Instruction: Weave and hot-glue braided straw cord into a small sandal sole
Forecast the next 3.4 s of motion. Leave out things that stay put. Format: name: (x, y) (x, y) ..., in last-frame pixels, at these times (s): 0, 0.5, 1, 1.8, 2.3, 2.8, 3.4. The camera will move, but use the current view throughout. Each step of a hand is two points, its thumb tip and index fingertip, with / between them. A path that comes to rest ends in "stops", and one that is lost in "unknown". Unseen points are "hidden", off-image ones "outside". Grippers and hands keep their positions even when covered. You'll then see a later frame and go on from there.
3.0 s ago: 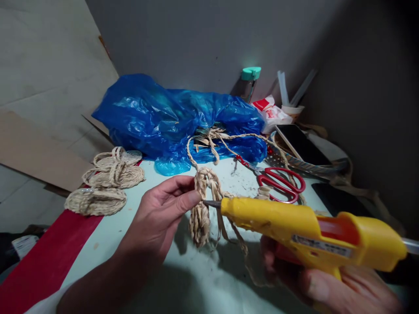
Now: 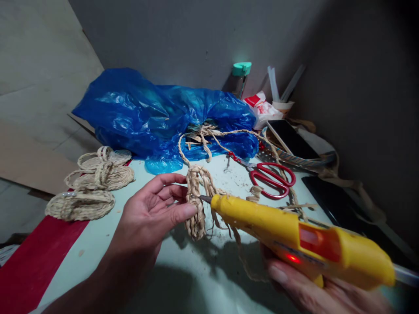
braided straw sandal sole with trailing cord: (196, 202) (198, 205) (198, 212) (202, 221) (206, 225) stops
yellow hot glue gun: (298, 238) (300, 226) (295, 231) (302, 239) (301, 238) (301, 237) (290, 242)
left hand: (202, 201)/(186, 179) (202, 199)/(189, 178) (193, 189)/(193, 183) (201, 199)/(196, 198) (205, 202)/(201, 201) (204, 202)/(203, 197) (207, 200)/(204, 198)
right hand: (290, 250)/(273, 235) (274, 242)/(266, 246) (261, 255)/(253, 243) (265, 245)/(233, 212) unknown

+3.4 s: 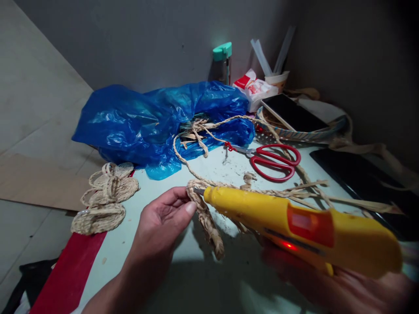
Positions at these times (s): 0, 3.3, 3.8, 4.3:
braided straw sandal sole with trailing cord: (205, 219) (192, 207) (193, 208) (189, 206)
yellow hot glue gun: (293, 227) (309, 228) (308, 230) (305, 232)
left hand: (200, 197)/(198, 195) (187, 190)/(188, 182) (188, 189)/(188, 182) (187, 185)/(183, 185)
right hand: (285, 243)/(252, 232) (294, 260)/(267, 224) unknown

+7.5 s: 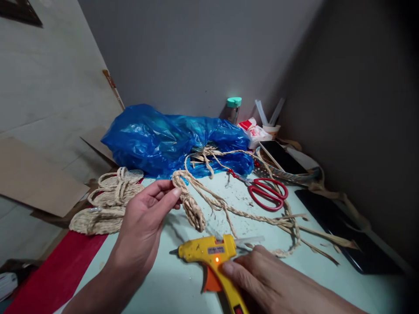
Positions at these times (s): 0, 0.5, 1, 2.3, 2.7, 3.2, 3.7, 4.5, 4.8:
braided straw sandal sole with trailing cord: (189, 202) (207, 219) (211, 222) (216, 232) (217, 236) (214, 235) (212, 224) (218, 221) (222, 233)
yellow hot glue gun: (214, 256) (224, 265) stops
left hand: (186, 188)/(180, 185) (202, 203)/(199, 197) (207, 208)/(202, 204) (214, 221)/(206, 216) (214, 223)/(208, 220) (208, 226)/(202, 219) (211, 215)/(204, 212) (214, 214)/(212, 204) (214, 227)/(220, 220)
right hand: (224, 260)/(240, 298) (225, 209)/(218, 199) (230, 217)/(218, 212) (224, 223)/(226, 234) (224, 226)/(229, 242) (227, 228)/(219, 238) (206, 236)/(218, 234) (225, 229)/(228, 236) (230, 238)/(232, 241)

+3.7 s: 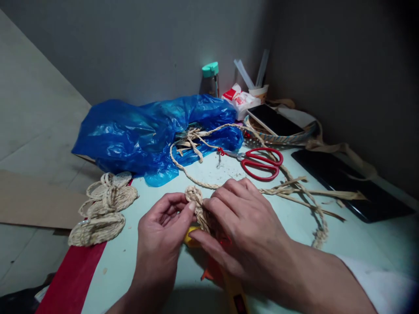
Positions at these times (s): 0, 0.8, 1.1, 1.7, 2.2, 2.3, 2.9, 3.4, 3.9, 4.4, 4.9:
braided straw sandal sole with trailing cord: (200, 212) (203, 208) (209, 219) (211, 219) (208, 225) (208, 225) (206, 224) (207, 224) (211, 218) (213, 212) (211, 220)
left hand: (197, 202)/(191, 201) (196, 202)/(195, 191) (200, 215)/(205, 206) (193, 205)/(199, 194) (206, 220)/(208, 226) (208, 220)/(208, 227) (209, 219)/(211, 234) (201, 214)/(212, 225) (207, 223)/(212, 205) (194, 205)/(185, 172) (199, 213)/(197, 213)
right hand: (193, 226)/(208, 221) (211, 215)/(217, 221) (218, 223)/(221, 225) (221, 221)/(226, 226) (226, 228)/(225, 230) (226, 225)/(225, 230) (217, 218)/(221, 229) (221, 224)/(221, 223) (222, 221)/(226, 221) (223, 214)/(228, 213) (231, 225)/(213, 183)

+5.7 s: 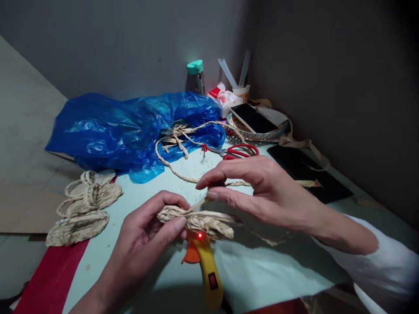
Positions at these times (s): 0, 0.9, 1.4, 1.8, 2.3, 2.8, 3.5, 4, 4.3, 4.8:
braided straw sandal sole with trailing cord: (195, 222) (191, 210) (182, 208) (178, 206) (179, 207) (178, 201) (206, 162) (201, 172) (193, 187) (189, 199)
left hand: (184, 212)/(185, 211) (172, 197)/(186, 192) (187, 208)/(171, 177) (188, 208)/(169, 180) (187, 207)/(167, 180) (182, 199)/(166, 173) (97, 163)/(102, 158) (151, 167)/(150, 167) (131, 158)/(152, 153) (181, 201)/(191, 194)
right hand: (208, 192)/(198, 191) (205, 213)/(204, 216) (194, 215)/(194, 213) (194, 214)/(190, 210) (198, 218)/(189, 217) (198, 218)/(187, 207) (232, 174)/(218, 160) (233, 187)/(220, 176) (230, 200)/(216, 195) (242, 227)/(207, 206)

